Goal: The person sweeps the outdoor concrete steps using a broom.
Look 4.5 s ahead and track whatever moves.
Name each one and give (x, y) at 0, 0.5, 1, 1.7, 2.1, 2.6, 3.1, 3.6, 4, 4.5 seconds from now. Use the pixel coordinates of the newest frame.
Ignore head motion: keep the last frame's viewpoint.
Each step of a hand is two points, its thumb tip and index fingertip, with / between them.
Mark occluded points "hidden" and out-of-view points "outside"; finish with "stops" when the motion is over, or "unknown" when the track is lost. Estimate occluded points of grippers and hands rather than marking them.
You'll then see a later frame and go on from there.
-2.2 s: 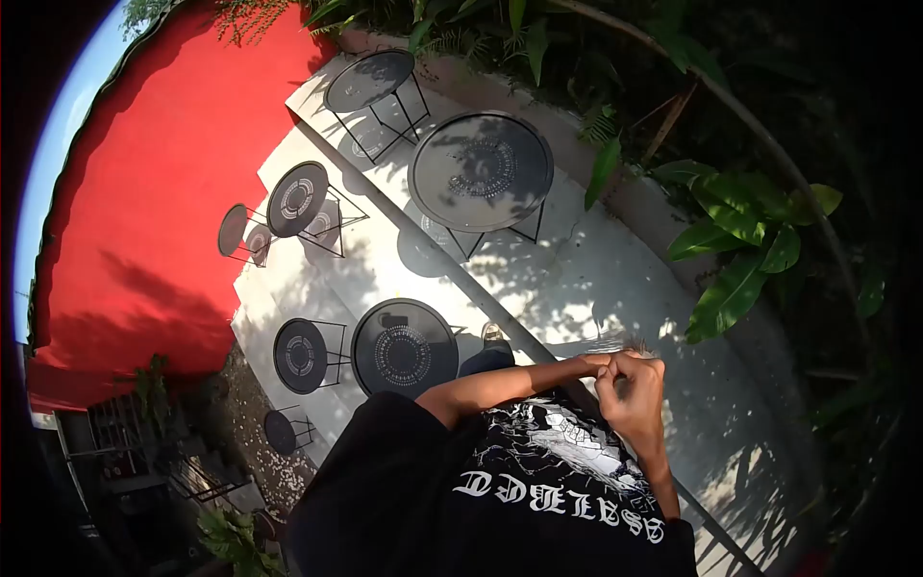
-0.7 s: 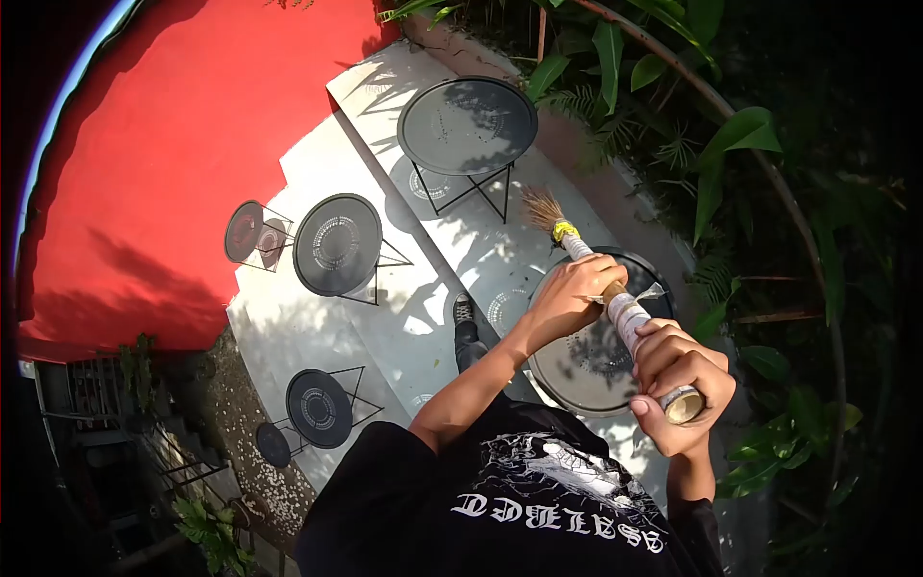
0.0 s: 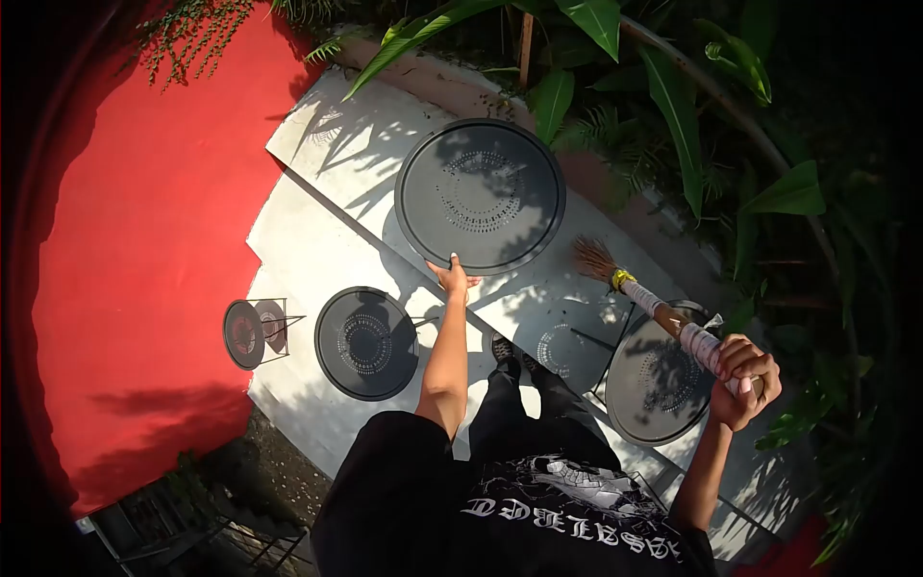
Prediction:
stick broom with wrapped handle: (649, 303) (647, 296) (474, 151) (363, 30) (458, 128) (552, 216) (539, 248) (532, 251) (519, 249) (507, 367)
round black metal table: (480, 196) (475, 193) (408, 164) (331, 125) stops
left hand: (455, 252)/(425, 261) (415, 225)/(414, 241) (337, 172)/(339, 183) (320, 139)/(303, 134) (474, 157)/(470, 149) (543, 265)/(560, 247) (545, 285)/(555, 267) (536, 283)/(542, 273) (516, 286)/(526, 275) (487, 418)/(497, 417)
right hand: (741, 383)/(739, 375) (761, 367)/(754, 357) (561, 149)/(574, 168) (375, 47)/(388, 52) (449, 152)/(452, 153) (573, 309)/(563, 315) (582, 314)/(574, 323) (556, 301)/(549, 307) (538, 369)/(530, 369) (456, 493)/(457, 495)

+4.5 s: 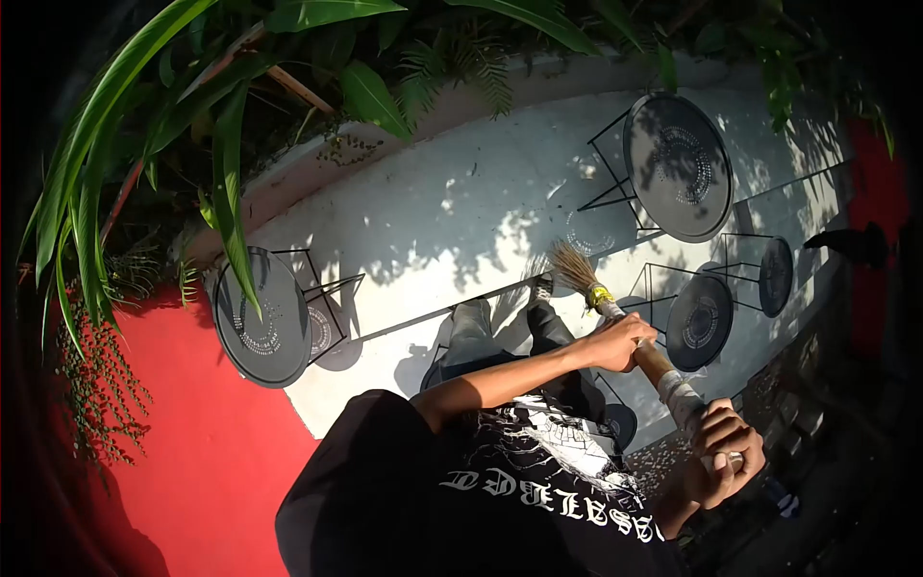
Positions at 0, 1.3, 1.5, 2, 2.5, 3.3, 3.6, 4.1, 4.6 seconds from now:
stick broom with wrapped handle: (622, 325) (681, 351) (688, 392) (498, 405) (256, 485) (173, 352) (174, 321) (166, 314) (230, 248)
left hand: (634, 357)/(641, 349) (654, 361)/(657, 351) (662, 390)/(666, 381) (526, 357)/(512, 347) (302, 463)/(292, 451) (187, 334)/(181, 332) (189, 298)/(185, 296) (184, 284)/(179, 280) (259, 219)/(251, 212)
right hand: (719, 459)/(713, 453) (701, 407)/(702, 410) (713, 418)/(713, 419) (602, 502)/(610, 487) (243, 546)/(235, 534) (176, 364)/(172, 358) (163, 336)/(163, 327) (143, 327)/(141, 316) (198, 244)/(195, 232)

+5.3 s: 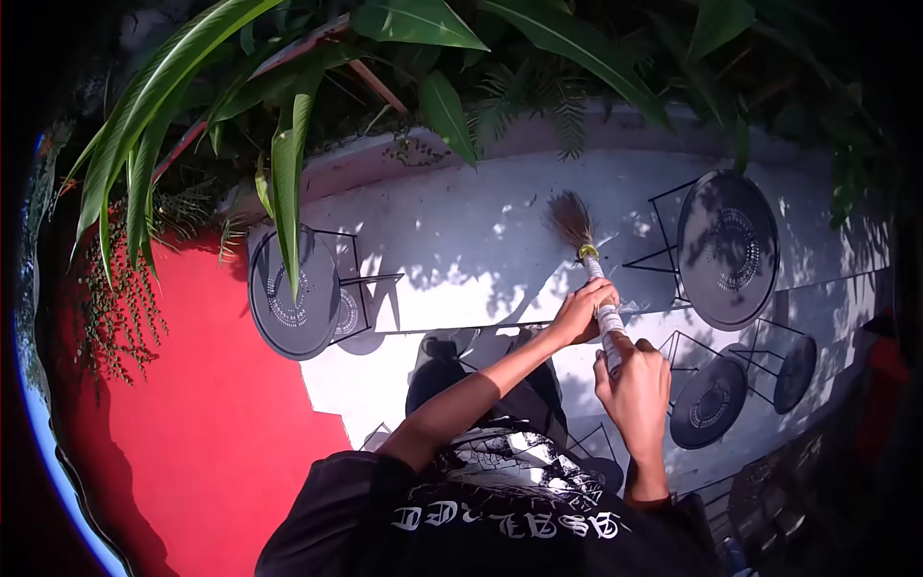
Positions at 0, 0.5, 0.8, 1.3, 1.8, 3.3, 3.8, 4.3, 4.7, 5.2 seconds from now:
stick broom with wrapped handle: (597, 284) (613, 310) (632, 376) (701, 407) (767, 438) (692, 469) (654, 465) (661, 477) (670, 471) (690, 483)
left hand: (608, 315)/(611, 300) (611, 335)/(621, 331) (633, 413)/(653, 411) (689, 420)/(701, 413) (744, 449)/(754, 440) (666, 474)/(678, 466) (636, 474)/(643, 468) (652, 487)/(662, 482) (665, 477)/(674, 469) (689, 479)/(689, 476)
right hand: (604, 357)/(617, 337) (627, 384)/(636, 370) (663, 471)/(673, 462) (732, 469)/(739, 459) (777, 491)/(782, 487) (694, 498)/(699, 492) (661, 499)/(665, 492) (675, 518)/(678, 511) (684, 505)/(686, 495) (703, 509)/(704, 500)

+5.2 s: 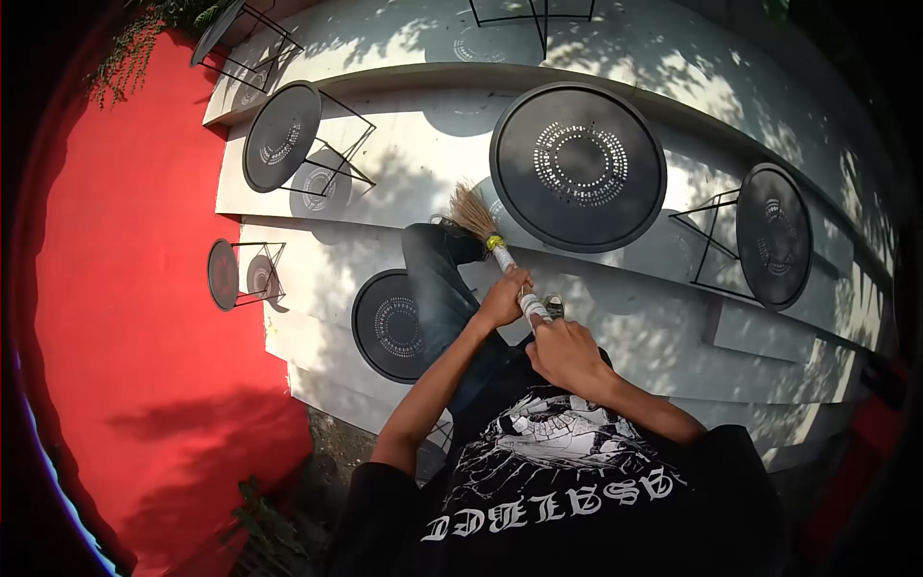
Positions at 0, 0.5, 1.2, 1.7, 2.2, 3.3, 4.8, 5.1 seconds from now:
stick broom with wrapped handle: (511, 270) (550, 352) (539, 370) (595, 359) (746, 425) (746, 283) (742, 417) (716, 438)
left hand: (531, 299)/(528, 284) (578, 387)/(584, 367) (575, 383)/(567, 373) (602, 376)/(605, 366) (733, 440)/(740, 431) (732, 335)/(743, 318) (722, 423)/(728, 419) (711, 446)/(717, 441)
right hand: (534, 345)/(542, 323) (604, 454)/(602, 428) (564, 466)/(568, 441) (615, 398)/(617, 391) (773, 465)/(772, 454) (770, 366)/(770, 349) (767, 480)/(769, 467) (767, 480)/(765, 467)

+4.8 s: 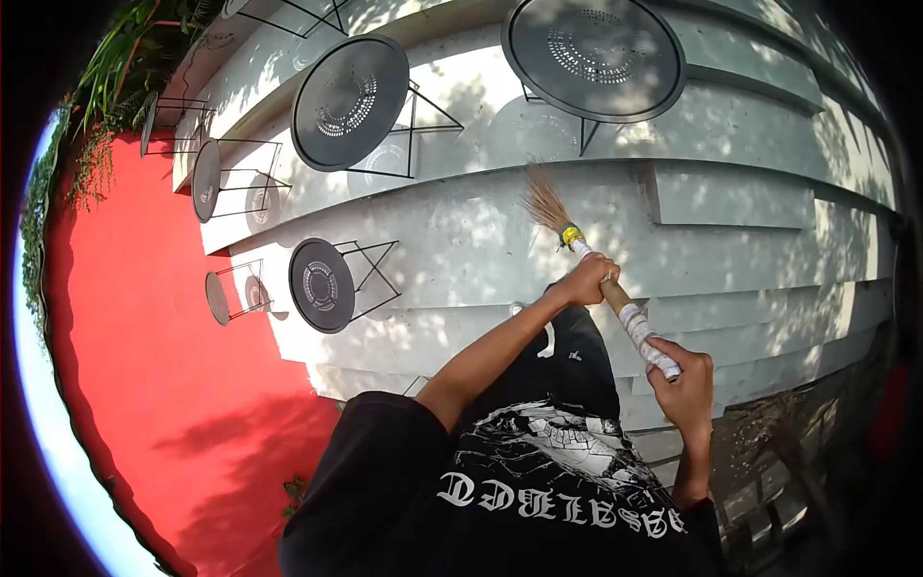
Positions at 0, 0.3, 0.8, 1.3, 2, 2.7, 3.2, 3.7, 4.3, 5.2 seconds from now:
stick broom with wrapped handle: (593, 265) (582, 310) (440, 270) (398, 295) (428, 327) (587, 339) (563, 321) (565, 371) (622, 406) (628, 323)
left hand: (604, 292)/(609, 283) (613, 331)/(618, 321) (472, 282)/(464, 275) (431, 304)/(426, 294) (460, 339)/(458, 330) (596, 346)/(604, 341) (559, 319)/(566, 314) (572, 376)/(578, 372) (627, 401)/(632, 397) (631, 315)/(630, 309)
right hand: (653, 365)/(654, 338) (663, 366)/(652, 341) (472, 309)/(471, 292) (401, 324)/(407, 318) (434, 372)/(438, 364) (623, 398)/(627, 394) (579, 382)/(588, 376) (597, 446)/(603, 440) (612, 466)/(620, 463) (653, 366)/(659, 356)

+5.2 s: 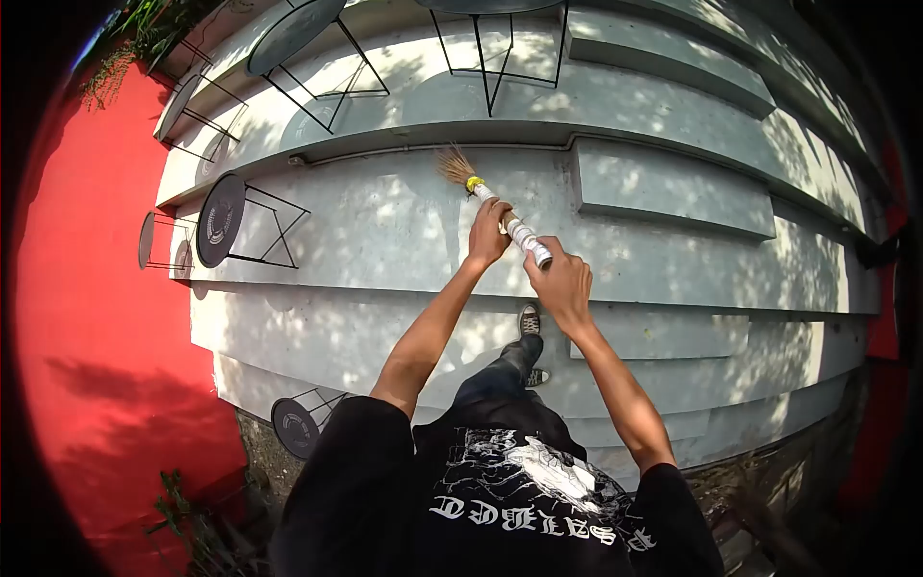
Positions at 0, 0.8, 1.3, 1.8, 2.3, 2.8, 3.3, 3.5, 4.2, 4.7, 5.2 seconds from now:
stick broom with wrapped handle: (493, 206) (686, 307) (769, 381) (757, 422) (734, 410) (701, 409) (684, 415) (620, 397) (619, 442) (638, 452) (673, 511)
left hand: (511, 226)/(508, 212) (706, 356)/(708, 343) (758, 394)/(758, 386) (747, 441)/(751, 432) (735, 424)/(736, 418) (708, 406)/(700, 402) (692, 410)/(688, 402) (635, 395)/(630, 389) (634, 459)/(637, 451) (646, 464)/(645, 461) (657, 521)/(665, 515)
right hand: (530, 256)/(541, 246) (760, 373)/(763, 372) (819, 420)/(815, 424) (813, 448)/(807, 456) (786, 425)/(784, 434) (738, 418)/(743, 422) (742, 437)/(744, 439) (669, 430)/(679, 434) (636, 466)/(642, 475) (659, 482)/(662, 492) (694, 543)/(690, 553)

